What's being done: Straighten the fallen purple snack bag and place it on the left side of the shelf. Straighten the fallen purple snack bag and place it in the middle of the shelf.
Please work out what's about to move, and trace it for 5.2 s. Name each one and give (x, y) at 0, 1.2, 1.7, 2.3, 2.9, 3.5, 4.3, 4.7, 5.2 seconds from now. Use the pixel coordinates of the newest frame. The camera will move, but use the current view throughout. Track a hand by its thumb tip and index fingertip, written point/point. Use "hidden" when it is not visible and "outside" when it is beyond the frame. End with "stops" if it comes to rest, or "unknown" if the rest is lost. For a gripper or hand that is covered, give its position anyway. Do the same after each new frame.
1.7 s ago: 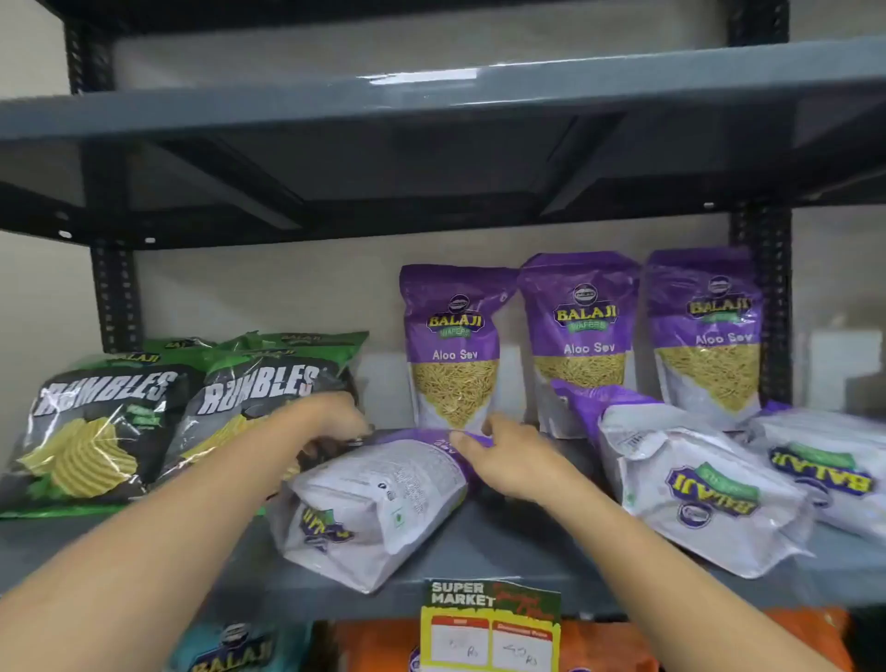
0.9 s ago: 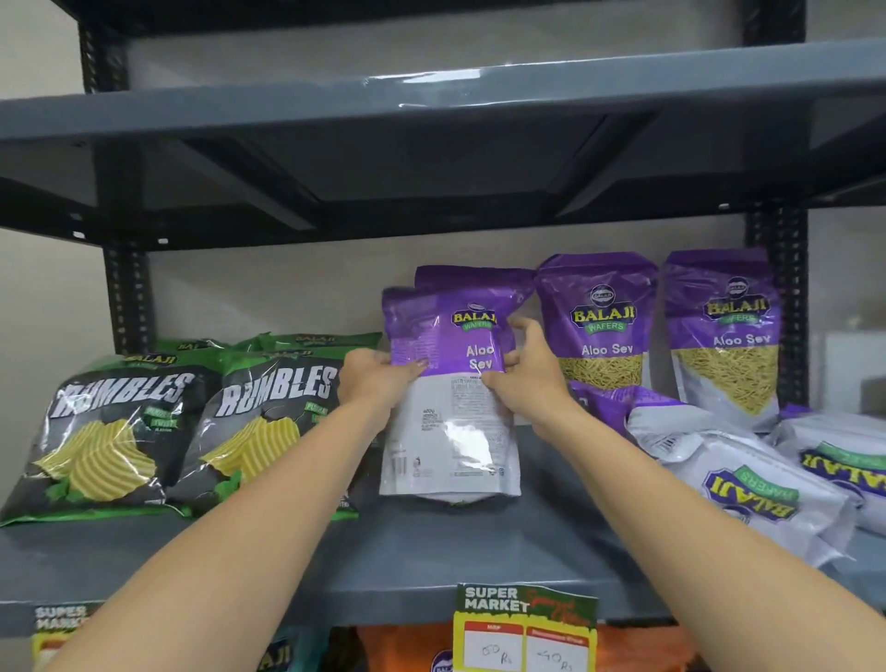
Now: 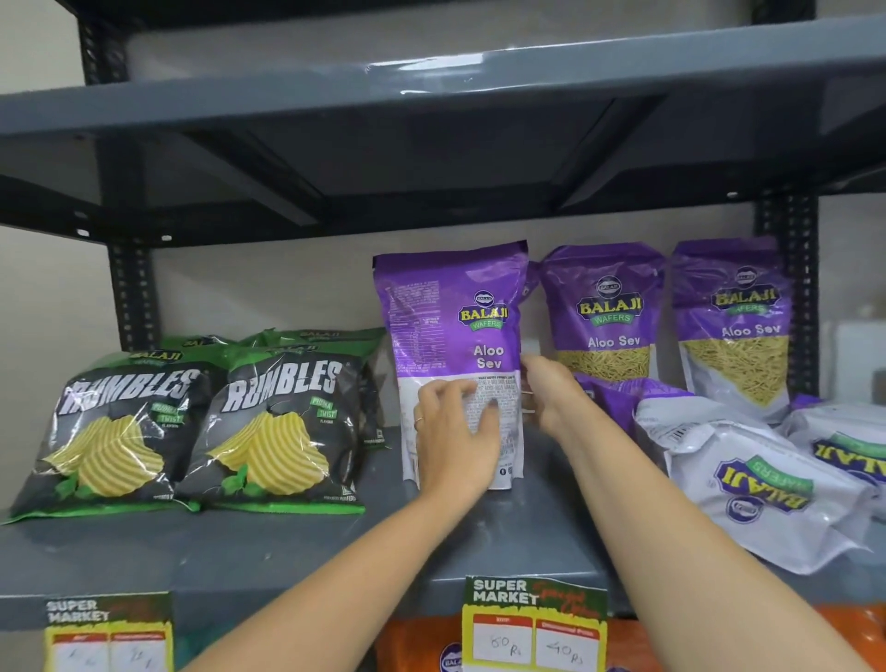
purple Aloo Sev snack bag: (457, 367) (469, 365) (466, 366) (457, 376) (421, 383) stops
purple Aloo Sev snack bag: (737, 471) (737, 471) (737, 471) (737, 471) (736, 469) (693, 451) (618, 350) (624, 349) (630, 347)
purple Aloo Sev snack bag: (844, 446) (844, 446) (844, 446) (844, 446) outside outside stops
left hand: (487, 400)/(478, 383) (438, 355)/(424, 358) (449, 379)/(431, 369) (440, 400)/(420, 383) (664, 391)/(629, 392) (688, 415)/(639, 417) (623, 392)/(567, 337) (648, 406)/(628, 358) (696, 355)/(623, 362)
right hand: (513, 360)/(501, 372) (494, 344)/(512, 363) (520, 339)/(490, 369) (527, 354)/(489, 386) (854, 412)/(875, 451) (728, 408)/(741, 427) (648, 399)/(707, 334) (731, 347)/(682, 367) (676, 373)/(663, 367)

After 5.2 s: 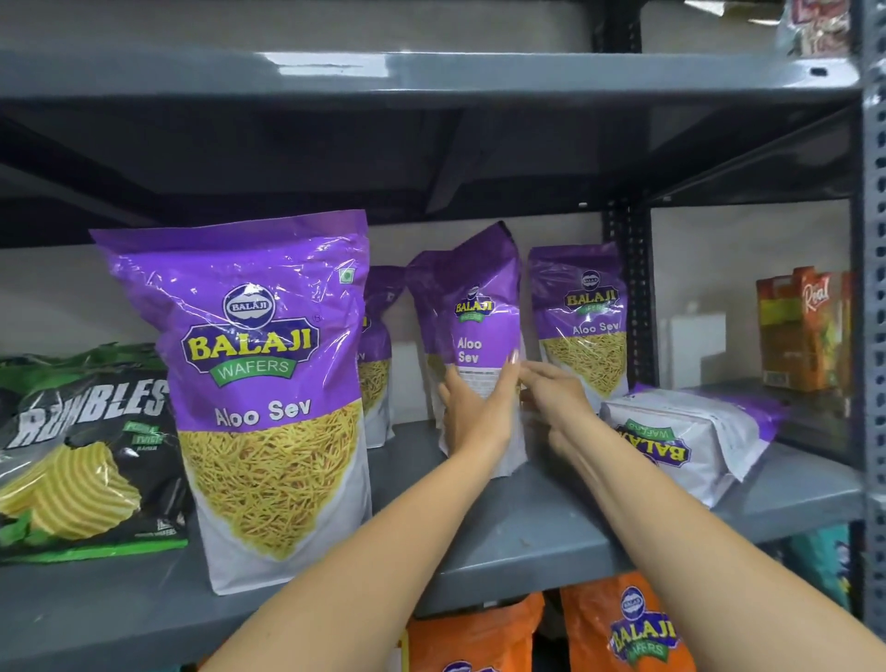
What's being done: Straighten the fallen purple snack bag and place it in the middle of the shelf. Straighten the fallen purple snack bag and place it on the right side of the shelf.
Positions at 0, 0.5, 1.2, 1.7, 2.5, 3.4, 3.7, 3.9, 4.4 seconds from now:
purple Aloo Sev snack bag: (482, 349) (487, 357) (475, 356) (483, 361) (477, 374) (466, 381) stops
purple Aloo Sev snack bag: (689, 439) (689, 439) (689, 439) (689, 439) (689, 439) (672, 442) (684, 419) (672, 377) (632, 337)
left hand: (519, 356)/(469, 364) (476, 347)/(466, 366) (405, 356)/(426, 372) (424, 359)/(427, 378) (433, 415)/(388, 410) (646, 387)/(621, 386) (661, 369)/(643, 367) (653, 361)/(591, 346) (633, 386)/(554, 337)
right hand: (518, 372)/(509, 366) (548, 347)/(524, 360) (532, 371)/(529, 372) (534, 359)/(513, 382) (566, 399)/(551, 391) (728, 401)/(749, 407) (737, 397)/(743, 377) (716, 376)/(724, 346) (673, 382)/(701, 335)

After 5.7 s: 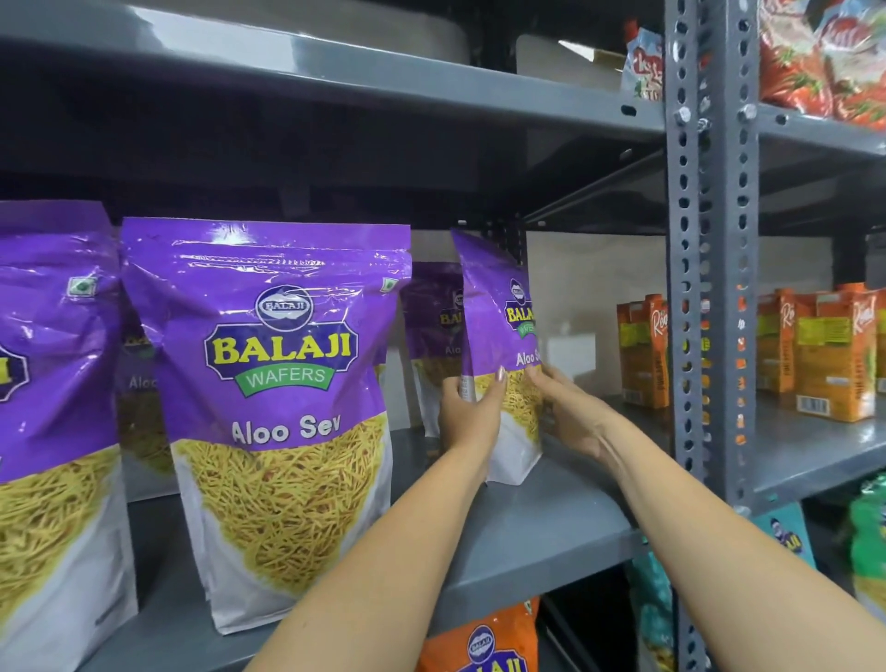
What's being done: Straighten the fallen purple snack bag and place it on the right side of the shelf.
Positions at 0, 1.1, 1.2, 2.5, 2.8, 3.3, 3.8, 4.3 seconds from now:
purple Aloo Sev snack bag: (42, 436) (42, 436) (42, 436) (42, 436) (42, 436) (42, 436) (100, 419) (128, 421)
purple Aloo Sev snack bag: (277, 418) (277, 418) (277, 418) (287, 412) (301, 410) (301, 411) (280, 416) (280, 416)
purple Aloo Sev snack bag: (501, 360) (503, 362) (508, 363) (519, 380) stops
left hand: (509, 369)/(487, 380) (505, 376)/(466, 401) (511, 382)/(470, 404) (292, 504)/(207, 408) (306, 503)/(218, 417) (213, 577)/(153, 449) outside outside
right hand: (520, 373)/(515, 367) (531, 375)/(513, 384) (537, 378)/(519, 384) (297, 508)/(363, 400) (319, 495)/(365, 394) (311, 499)/(360, 401) outside/(98, 400) outside/(140, 396)

